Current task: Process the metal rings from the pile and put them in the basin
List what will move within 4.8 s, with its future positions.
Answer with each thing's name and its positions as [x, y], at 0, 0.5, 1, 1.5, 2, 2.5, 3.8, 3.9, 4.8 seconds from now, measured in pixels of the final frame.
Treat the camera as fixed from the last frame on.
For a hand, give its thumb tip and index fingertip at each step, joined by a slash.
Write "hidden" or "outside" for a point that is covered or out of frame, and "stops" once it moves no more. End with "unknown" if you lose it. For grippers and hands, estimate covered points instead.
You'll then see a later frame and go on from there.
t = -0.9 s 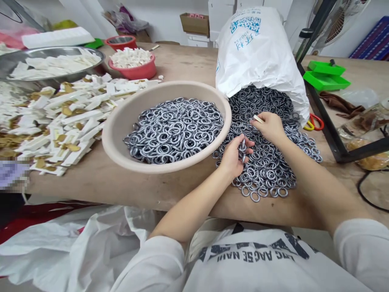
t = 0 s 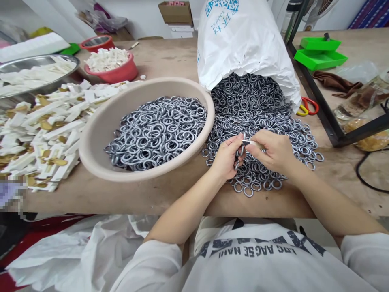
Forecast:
small cream-colored scraping tool: [253, 144] [247, 140] [252, 138] [224, 117] [253, 141] [258, 141] [246, 121] [245, 120] [263, 135]
bunch of silver-gray metal rings: [240, 152] [237, 151] [239, 153] [229, 149] [241, 154] [246, 158] [248, 158] [241, 151] [246, 153]
left hand: [246, 134]/[243, 145] [247, 136]/[242, 144] [243, 134]/[243, 145] [228, 134]/[232, 134] [243, 134]/[245, 140] [255, 141]/[253, 150] [257, 144]/[257, 153] [248, 140]/[252, 141] [254, 139]/[252, 146]
right hand: [247, 146]/[254, 149] [246, 136]/[254, 146] [242, 144]/[243, 140] [222, 121]/[224, 118] [240, 147]/[247, 143] [250, 144]/[252, 139] [253, 121]/[259, 132] [236, 121]/[242, 124] [250, 139]/[249, 137]

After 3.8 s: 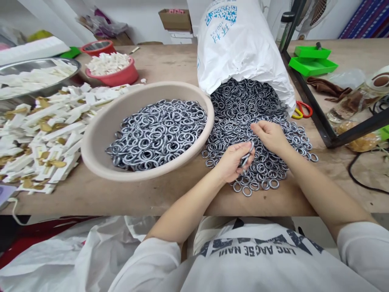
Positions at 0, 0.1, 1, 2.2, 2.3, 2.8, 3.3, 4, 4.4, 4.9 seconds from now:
small cream-colored scraping tool: [243, 122] [242, 121] [260, 135] [228, 119] [227, 117] [257, 133] [256, 130] [255, 141] [253, 144] [235, 117]
bunch of silver-gray metal rings: [246, 157] [239, 151] [243, 152] [237, 149] [235, 150] [238, 146] [241, 148] [238, 149] [239, 152] [236, 145]
left hand: [254, 144]/[254, 153] [246, 140]/[249, 141] [251, 139]/[249, 146] [242, 140]/[245, 139] [239, 142]/[241, 140] [245, 136]/[243, 142] [245, 136]/[243, 144] [242, 135]/[240, 145] [246, 139]/[243, 147] [239, 136]/[238, 141]
right hand: [250, 123]/[256, 133] [234, 123]/[240, 125] [248, 140]/[247, 137] [225, 121]/[230, 118] [225, 120]/[229, 118] [246, 138]/[249, 135] [246, 133]/[246, 136] [245, 144]/[252, 149] [247, 144]/[254, 150] [233, 120]/[237, 119]

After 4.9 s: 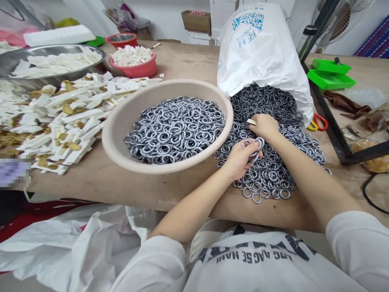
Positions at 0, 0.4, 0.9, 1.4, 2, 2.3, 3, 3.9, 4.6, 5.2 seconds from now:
small cream-colored scraping tool: [252, 122] [272, 142] [281, 143] [276, 148] hidden hidden [210, 108] [249, 139] [286, 133] [276, 139]
bunch of silver-gray metal rings: [256, 150] [255, 150] [259, 152] [257, 152] [258, 156] [270, 155] hidden hidden hidden hidden
left hand: [262, 142]/[258, 146] [263, 141]/[258, 143] [268, 143]/[262, 148] [264, 140]/[261, 147] [268, 146]/[264, 153] [281, 149]/[274, 155] [195, 120]/[186, 105] [199, 123]/[199, 108] [198, 107]/[197, 93] [266, 146]/[263, 143]
right hand: [250, 125]/[253, 124] [264, 142]/[266, 150] [268, 146]/[266, 140] [268, 148]/[271, 154] [269, 142]/[266, 150] [286, 137]/[275, 142] [203, 114]/[206, 109] [244, 141]/[242, 141] [296, 101]/[281, 108] [269, 143]/[270, 143]

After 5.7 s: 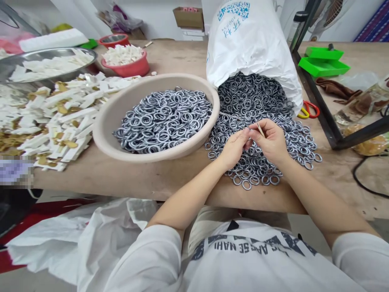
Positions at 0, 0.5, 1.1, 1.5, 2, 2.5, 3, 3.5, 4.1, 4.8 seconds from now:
small cream-colored scraping tool: [260, 130] [254, 129] [255, 137] [251, 120] [247, 106] [262, 126] [252, 137] [250, 127] [247, 116] [254, 139]
bunch of silver-gray metal rings: [249, 138] [248, 133] [245, 137] [257, 146] [235, 138] [248, 139] [242, 139] [241, 136] [234, 135] [242, 142]
left hand: [249, 128]/[248, 143] [245, 124]/[244, 141] [245, 125]/[244, 141] [258, 136]/[253, 155] [237, 128]/[241, 128] [246, 127]/[253, 137] [239, 123]/[241, 139] [241, 123]/[246, 137] [231, 121]/[236, 128] [242, 124]/[241, 138]
right hand: [249, 130]/[252, 130] [252, 129]/[252, 129] [248, 138]/[250, 139] [262, 115]/[261, 121] [239, 109]/[243, 115] [250, 127]/[245, 132] [246, 139]/[249, 144] [252, 111]/[252, 122] [236, 116]/[239, 124] [246, 141]/[251, 146]

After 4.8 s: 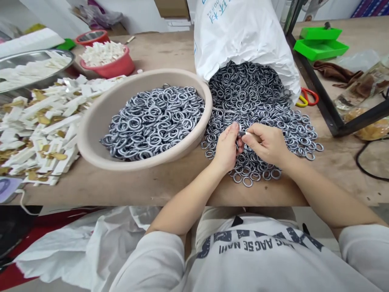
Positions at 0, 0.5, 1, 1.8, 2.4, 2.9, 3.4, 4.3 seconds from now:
small cream-colored scraping tool: [252, 135] [253, 123] [254, 112] [256, 134] [251, 120] [248, 110] [254, 130] [253, 136]
bunch of silver-gray metal rings: [239, 140] [257, 147] [233, 137] [241, 136] [252, 143] [227, 136] [243, 135] [239, 138]
left hand: [238, 120]/[238, 134] [262, 137]/[261, 150] [233, 119]/[236, 130] [242, 123]/[241, 136] [257, 133]/[256, 147] [226, 119]/[231, 128] [244, 123]/[246, 132] [238, 119]/[238, 135]
right hand: [244, 138]/[249, 142] [248, 115]/[251, 124] [241, 113]/[250, 123] [245, 137]/[253, 144] [246, 114]/[250, 118] [237, 115]/[241, 120] [243, 137]/[244, 125] [241, 137]/[245, 144]

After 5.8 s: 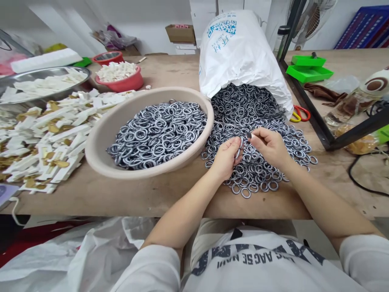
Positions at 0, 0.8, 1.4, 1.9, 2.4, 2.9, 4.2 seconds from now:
small cream-colored scraping tool: [255, 136] [244, 130] [249, 138] [253, 142] [253, 145] hidden [257, 140]
bunch of silver-gray metal rings: [239, 148] [228, 146] [237, 150] stops
left hand: [243, 137]/[242, 148] [231, 133]/[232, 142] [242, 137]/[244, 144] [244, 136]/[245, 146] [239, 135]/[239, 147] stops
right hand: [248, 137]/[251, 143] [240, 134]/[245, 131] [238, 145]/[243, 144] [245, 146]/[246, 146] [244, 143]/[247, 149] [251, 124]/[253, 136] [246, 143]/[252, 146]

